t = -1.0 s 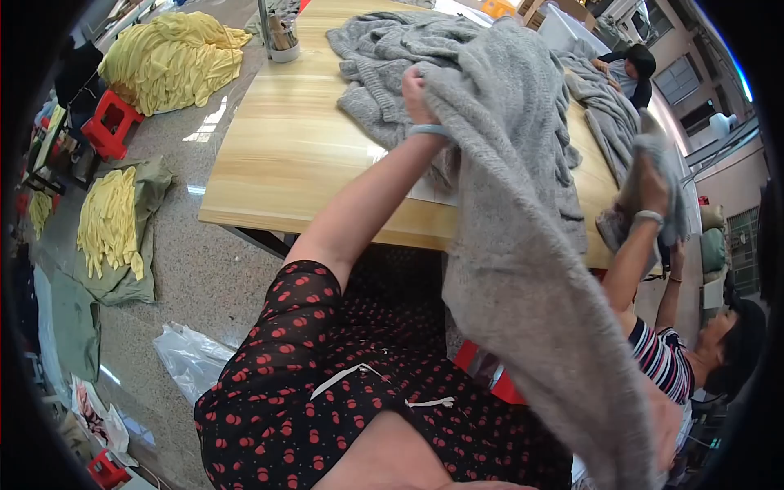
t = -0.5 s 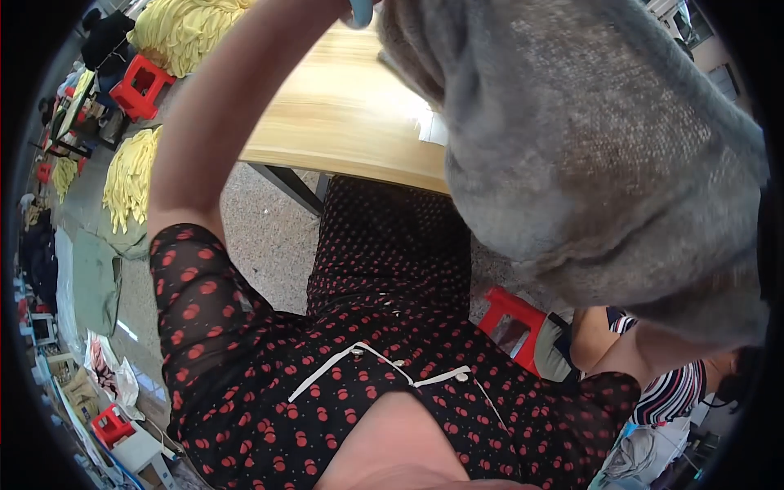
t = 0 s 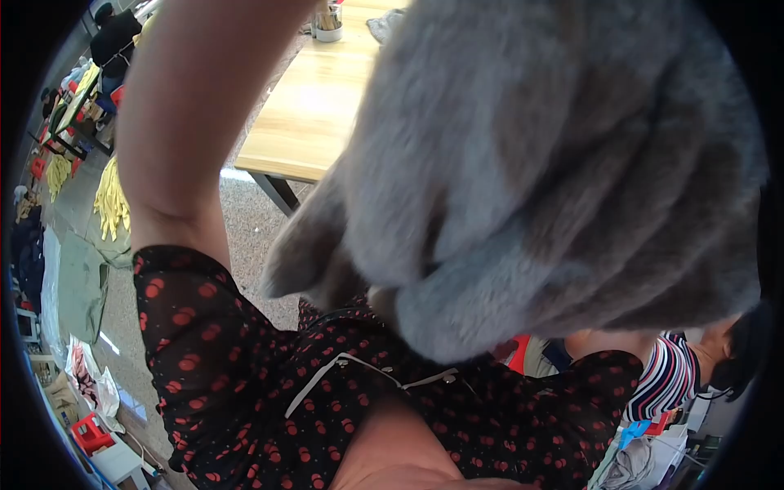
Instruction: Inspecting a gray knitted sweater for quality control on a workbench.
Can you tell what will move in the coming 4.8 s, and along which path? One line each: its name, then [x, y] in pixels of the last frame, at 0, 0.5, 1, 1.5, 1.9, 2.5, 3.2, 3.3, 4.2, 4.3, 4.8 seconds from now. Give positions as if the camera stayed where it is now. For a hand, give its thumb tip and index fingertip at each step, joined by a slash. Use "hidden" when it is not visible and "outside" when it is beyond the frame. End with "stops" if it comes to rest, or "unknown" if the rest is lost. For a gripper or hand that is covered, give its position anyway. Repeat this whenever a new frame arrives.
gray knitted sweater: [539, 184] [443, 265] [422, 260] [406, 261] [397, 261] [392, 259] [395, 258] [394, 256] [402, 244] stops
right hand: [671, 170]/[655, 132] [485, 283]/[481, 270] [430, 249]/[426, 236] [433, 228]/[429, 221] [390, 227]/[388, 216] [391, 225]/[390, 209] [436, 262]/[442, 255] [437, 267]/[444, 268] [443, 223]/[438, 209] [435, 224]/[429, 209] [407, 215]/[402, 202]

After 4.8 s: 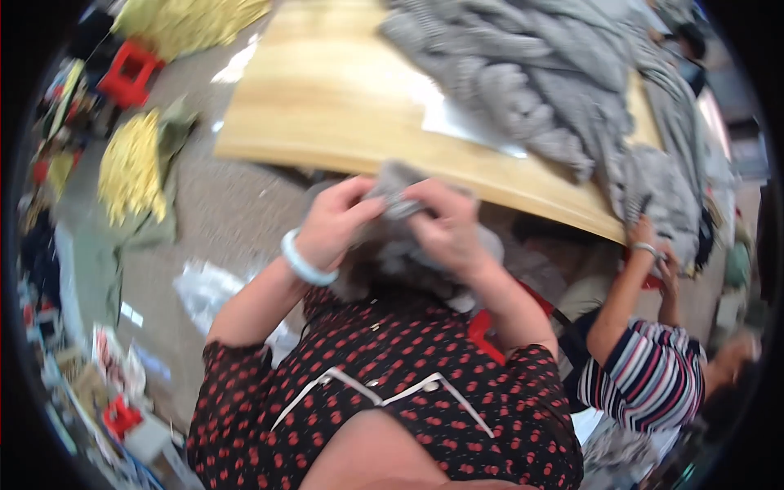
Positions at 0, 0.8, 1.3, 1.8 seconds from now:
gray knitted sweater: [404, 245] [398, 258] [390, 254] [393, 254]
left hand: [380, 204]/[390, 193] [359, 218]/[369, 205] [368, 212]/[382, 202] [372, 202]/[378, 195]
right hand: [411, 210]/[404, 197] [385, 215]/[373, 192] [405, 208]/[393, 197] [402, 201]/[395, 193]

